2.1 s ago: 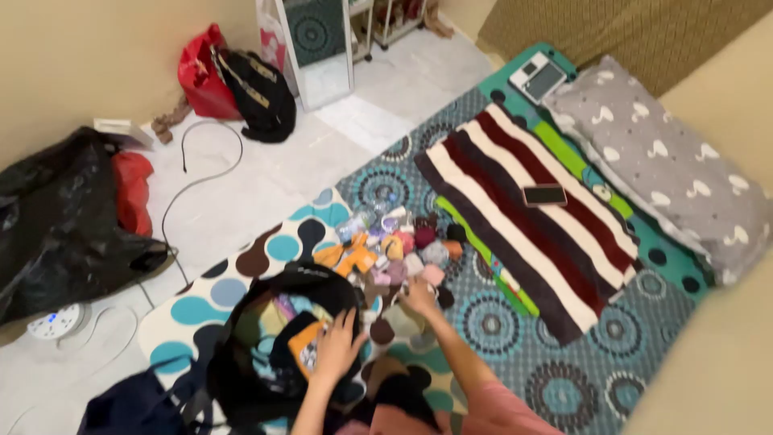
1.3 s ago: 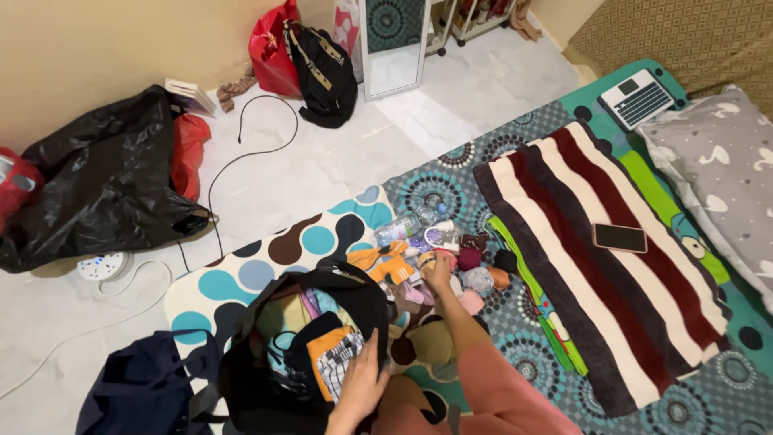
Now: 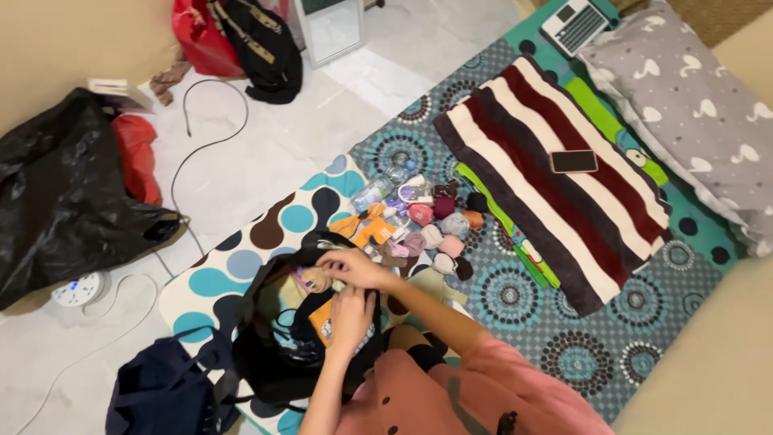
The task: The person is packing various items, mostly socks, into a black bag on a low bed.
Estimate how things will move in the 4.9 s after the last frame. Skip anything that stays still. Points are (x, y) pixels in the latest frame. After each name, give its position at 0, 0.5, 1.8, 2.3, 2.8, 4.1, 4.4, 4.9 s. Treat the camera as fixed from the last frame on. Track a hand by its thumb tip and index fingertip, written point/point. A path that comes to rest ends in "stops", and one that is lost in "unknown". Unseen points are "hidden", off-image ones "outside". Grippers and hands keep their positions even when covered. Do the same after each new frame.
yellow rolled socks: (316, 279) (336, 271) stops
bright pink patterned rolled socks: (420, 214) (427, 213) (345, 260) (329, 284) (365, 271) stops
mauve rolled socks: (414, 243) (414, 243) (414, 243) (414, 243) (436, 244) (403, 228) (337, 274) (337, 282)
left hand: (374, 295)/(363, 284) (437, 244)/(431, 232) (363, 265)/(331, 255) (338, 284)/(316, 272) (451, 238)/(446, 226) (419, 231)/(396, 214) (344, 273)/(322, 267) (353, 259)/(327, 248)
right hand: (325, 272)/(319, 262) (431, 215)/(431, 209) (351, 277)/(354, 248) (337, 289)/(331, 268) (444, 236)/(445, 226) (418, 246)/(425, 219) (353, 290)/(348, 267) (373, 265)/(370, 256)

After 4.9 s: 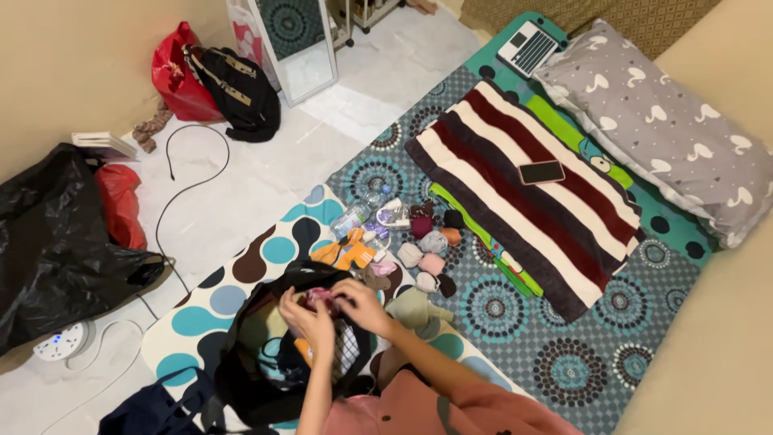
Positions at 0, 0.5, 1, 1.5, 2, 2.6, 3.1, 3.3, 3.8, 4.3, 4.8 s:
pale lilac rolled socks: (409, 255) (409, 255) (431, 252) (407, 242) (318, 310) (321, 298) (324, 287) (324, 287) (324, 287) (324, 287) hidden
grey-blue rolled socks: (432, 243) (432, 243) (432, 243) (432, 243) (432, 243) (432, 243) (448, 246) (447, 244) (454, 242) (411, 246) (320, 307)
left hand: (317, 296)/(290, 288) (421, 250)/(408, 239) (410, 242)/(397, 240) (416, 246)/(403, 225) (314, 295)/(301, 291) (332, 290)/(305, 281) (436, 259)/(419, 240) (441, 264)/(425, 248) (432, 264)/(415, 250) (421, 248)/(398, 230) (328, 302)/(305, 301)
right hand: (338, 300)/(333, 291) (427, 259)/(425, 250) (428, 261)/(431, 241) (404, 260)/(415, 233) (312, 317)/(315, 296) (360, 286)/(357, 272) (438, 253)/(445, 238) (436, 253)/(447, 229) (448, 247)/(457, 232) (409, 267)/(413, 241) (363, 308)/(362, 275)

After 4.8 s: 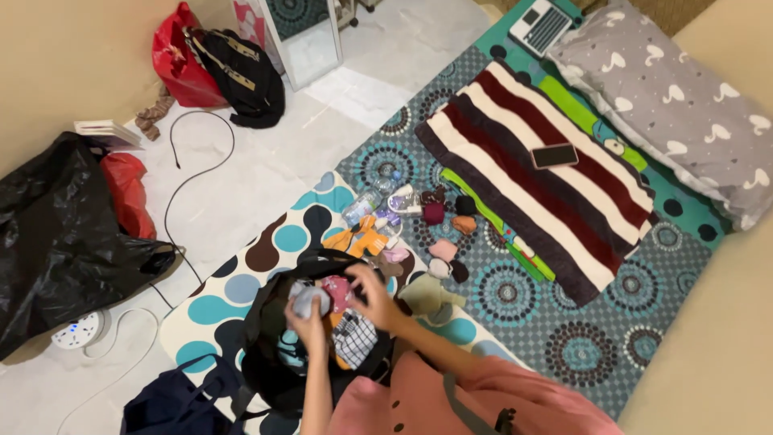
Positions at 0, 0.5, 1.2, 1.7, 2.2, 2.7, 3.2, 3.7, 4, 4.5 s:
black tote bag: (314, 332) (314, 332) (314, 332) (314, 332) (314, 332) (314, 332) (314, 332) (314, 332) (314, 332) (322, 311)
grey-blue rolled socks: (308, 300) (326, 296) (324, 292) stops
maroon rolled socks: (432, 213) (432, 213) (432, 216) (415, 210) (352, 250) (324, 285) (327, 290) (354, 267) stops
off-white rolled socks: (438, 267) (438, 267) (438, 267) (438, 267) (438, 267) (438, 267) (430, 269) (430, 261) (418, 231) (339, 266)
left hand: (316, 295)/(292, 294) (341, 296)/(315, 281) (326, 279)/(315, 276) (373, 248)/(354, 231) (366, 253)/(350, 232) (335, 281)/(316, 266) (338, 292)/(320, 271) (347, 286)/(322, 270) (342, 281)/(319, 268) (297, 283)/(279, 278)
right hand: (349, 303)/(347, 269) (431, 238)/(437, 223) (423, 228)/(431, 204) (405, 222)/(420, 200) (359, 272)/(357, 238) (388, 250)/(387, 236) (424, 273)/(429, 255) (421, 261)/(430, 246) (411, 234)/(418, 217) (333, 277)/(330, 250)

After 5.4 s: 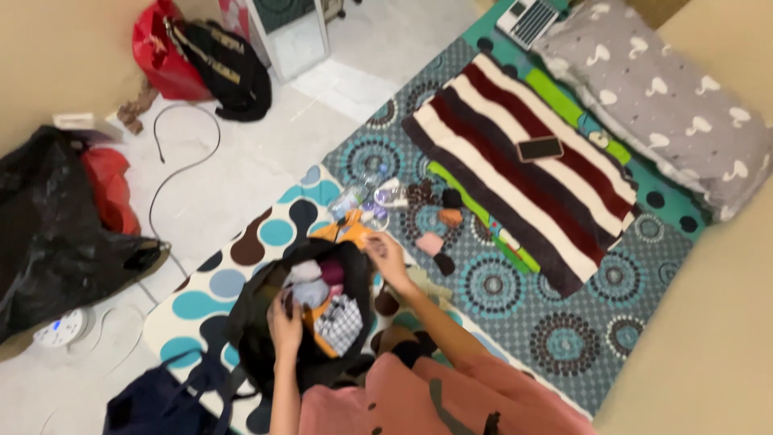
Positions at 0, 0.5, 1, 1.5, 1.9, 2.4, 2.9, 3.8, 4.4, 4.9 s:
black tote bag: (302, 320) (302, 320) (302, 320) (302, 320) (302, 320) (302, 320) (302, 320) (327, 317) (316, 353) (298, 371)
peach pink rolled socks: (429, 243) (428, 250) (423, 231) (349, 252) (332, 266) (341, 305) (339, 324) stops
dark brown rolled socks: (443, 262) (443, 262) (443, 262) (443, 262) (443, 262) (463, 261) (456, 263) (304, 319) hidden hidden
left hand: (297, 298)/(285, 286) (315, 295)/(296, 282) (351, 257)/(333, 242) (368, 249)/(353, 234) (351, 268)/(336, 246) (368, 310)/(355, 277) (359, 297)/(344, 277) (309, 312)/(308, 299) (270, 336)/(263, 337) (276, 345)/(253, 344)
right hand: (365, 245)/(367, 237) (424, 254)/(426, 235) (419, 233)/(427, 214) (369, 270)/(362, 237) (407, 255)/(410, 231) (462, 273)/(469, 255) (457, 267)/(460, 257) (329, 314)/(322, 296) (356, 274)/(354, 268) (345, 307)/(344, 300)

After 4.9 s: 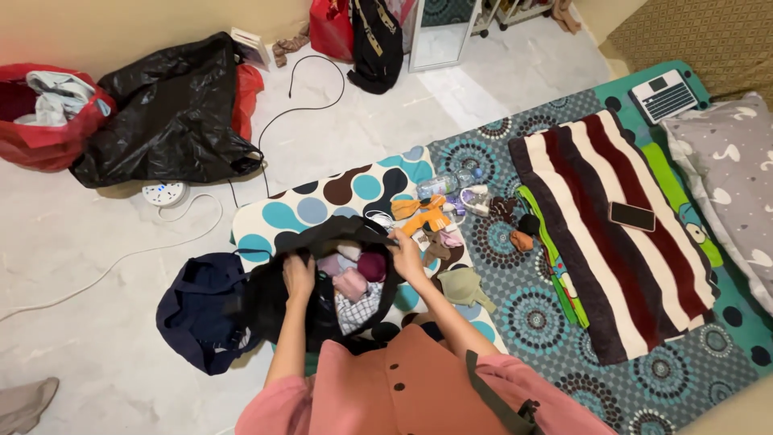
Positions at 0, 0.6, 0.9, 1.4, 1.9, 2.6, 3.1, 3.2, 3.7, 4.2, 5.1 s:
black tote bag: (322, 284) (318, 280) (317, 281) (351, 274) (374, 262) (368, 264) (368, 264) (366, 270) (366, 270) (360, 280) (397, 283)
olive green bra: (461, 286) (461, 286) (461, 286) (461, 286) (464, 276) (460, 266) (449, 201) (433, 209) (371, 282) (359, 313) (388, 307)
left hand: (314, 254)/(295, 245) (345, 248)/(338, 245) (346, 245)/(350, 248) (369, 235)/(360, 238) (379, 246)/(372, 250) (381, 241)/(373, 241) (392, 228)/(384, 214) (401, 230)/(387, 205) (354, 264)/(356, 270) (342, 286)/(334, 278) (405, 326)/(403, 288)
right hand: (389, 245)/(390, 238) (372, 251)/(375, 243) (356, 250)/(359, 244) (395, 254)/(398, 241) (468, 258)/(480, 246) (466, 270)/(471, 254) (452, 227)/(466, 213) (439, 237)/(452, 225) (379, 298)/(387, 247) (341, 309)/(336, 290) (438, 290)/(432, 267)

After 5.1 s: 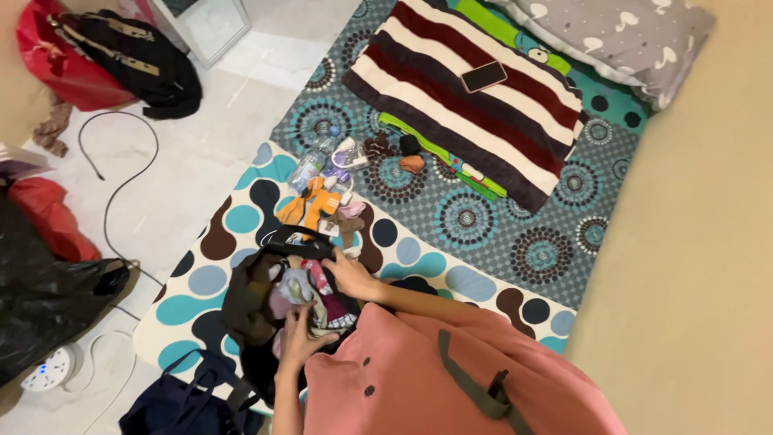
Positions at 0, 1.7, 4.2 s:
black tote bag: (290, 308) (302, 273) (282, 273)
black rolled socks: (409, 145) (409, 145) (381, 142)
left hand: (334, 329)/(310, 298) (310, 288)/(295, 294) (274, 295)/(268, 294)
right hand: (340, 276)/(320, 260) (393, 164)/(399, 154) (378, 152)/(375, 135)

